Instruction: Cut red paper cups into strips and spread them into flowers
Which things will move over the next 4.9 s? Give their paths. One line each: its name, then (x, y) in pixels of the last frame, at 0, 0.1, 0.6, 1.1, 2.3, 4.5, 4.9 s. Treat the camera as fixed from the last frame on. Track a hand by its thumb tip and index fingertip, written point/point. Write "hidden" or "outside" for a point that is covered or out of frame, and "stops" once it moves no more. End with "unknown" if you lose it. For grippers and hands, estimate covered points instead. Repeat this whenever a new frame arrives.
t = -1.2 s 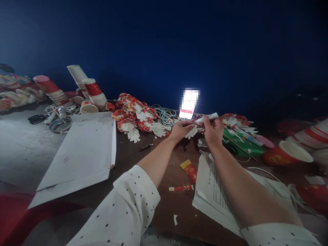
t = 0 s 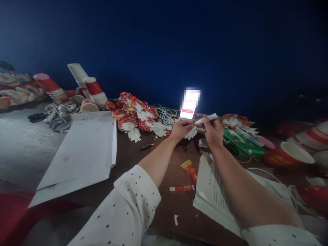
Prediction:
right hand: (204, 117)/(204, 117) (206, 117)/(205, 118) (212, 114)/(208, 120) (211, 114)/(209, 114) (205, 119)/(205, 116) (200, 122)/(199, 117) (207, 119)/(208, 115)

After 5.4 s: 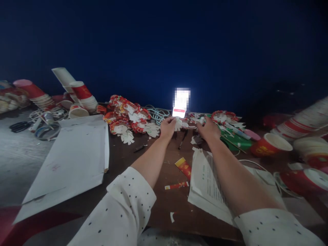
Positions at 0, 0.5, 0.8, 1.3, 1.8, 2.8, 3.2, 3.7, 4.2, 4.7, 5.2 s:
white paper leaf cutout: (178, 124) (177, 125) (177, 124) (178, 125) (178, 126) (180, 124) (183, 128) (184, 128) stops
red and white paper cup flower: (192, 121) (192, 121) (192, 121) (190, 121) (188, 121) (196, 115) (194, 114) (189, 117) stops
left hand: (177, 118)/(178, 117) (175, 119)/(176, 118) (175, 120)/(177, 119) (175, 120)/(177, 119) (176, 120)/(177, 119) (178, 118)/(179, 117) (183, 122)/(183, 121) (184, 123)/(184, 123) stops
right hand: (198, 122)/(204, 118) (196, 121)/(196, 118) (188, 124)/(189, 121) (185, 125)/(190, 121) (182, 125)/(185, 122) (193, 118)/(196, 119) (189, 118)/(193, 118) (186, 119)/(187, 116) stops

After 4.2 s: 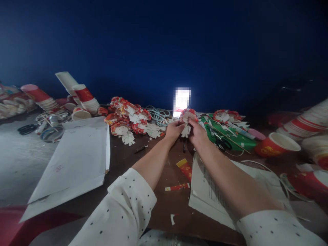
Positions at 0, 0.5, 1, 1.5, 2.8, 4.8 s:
left hand: (186, 124)/(186, 124) (186, 124)/(186, 124) (186, 124)/(185, 123) (186, 122)/(183, 124) (183, 120)/(182, 120) (182, 119)/(180, 121)
right hand: (186, 117)/(187, 119) (187, 118)/(187, 117) (187, 118)/(188, 117) (186, 118)/(188, 117) (185, 119)/(188, 119) (182, 123)/(187, 121)

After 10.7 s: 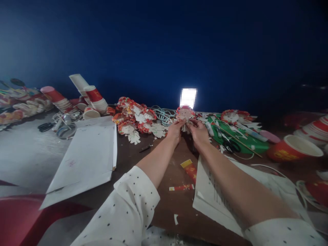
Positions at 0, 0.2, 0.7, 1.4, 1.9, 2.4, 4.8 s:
red and white paper cup flower: (185, 114) (185, 115) (188, 115) (186, 115) (184, 116) (193, 121) (188, 116)
left hand: (188, 118)/(185, 119) (186, 119)/(184, 121) (187, 119)/(185, 121) (189, 119)/(186, 121) (187, 119)/(185, 120) (193, 125)/(191, 125) (187, 120)/(185, 122)

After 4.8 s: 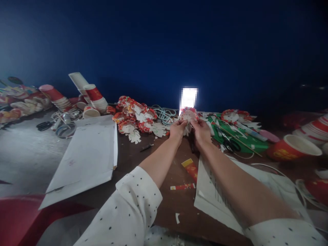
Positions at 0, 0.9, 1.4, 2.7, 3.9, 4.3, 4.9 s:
red and white paper cup flower: (189, 115) (192, 117) (192, 117) (190, 117) (130, 105) (130, 106) (131, 108)
left hand: (188, 119)/(186, 122) (190, 120)/(188, 123) (190, 121)/(188, 124) (190, 120)/(188, 123) (139, 107)/(137, 109) unknown

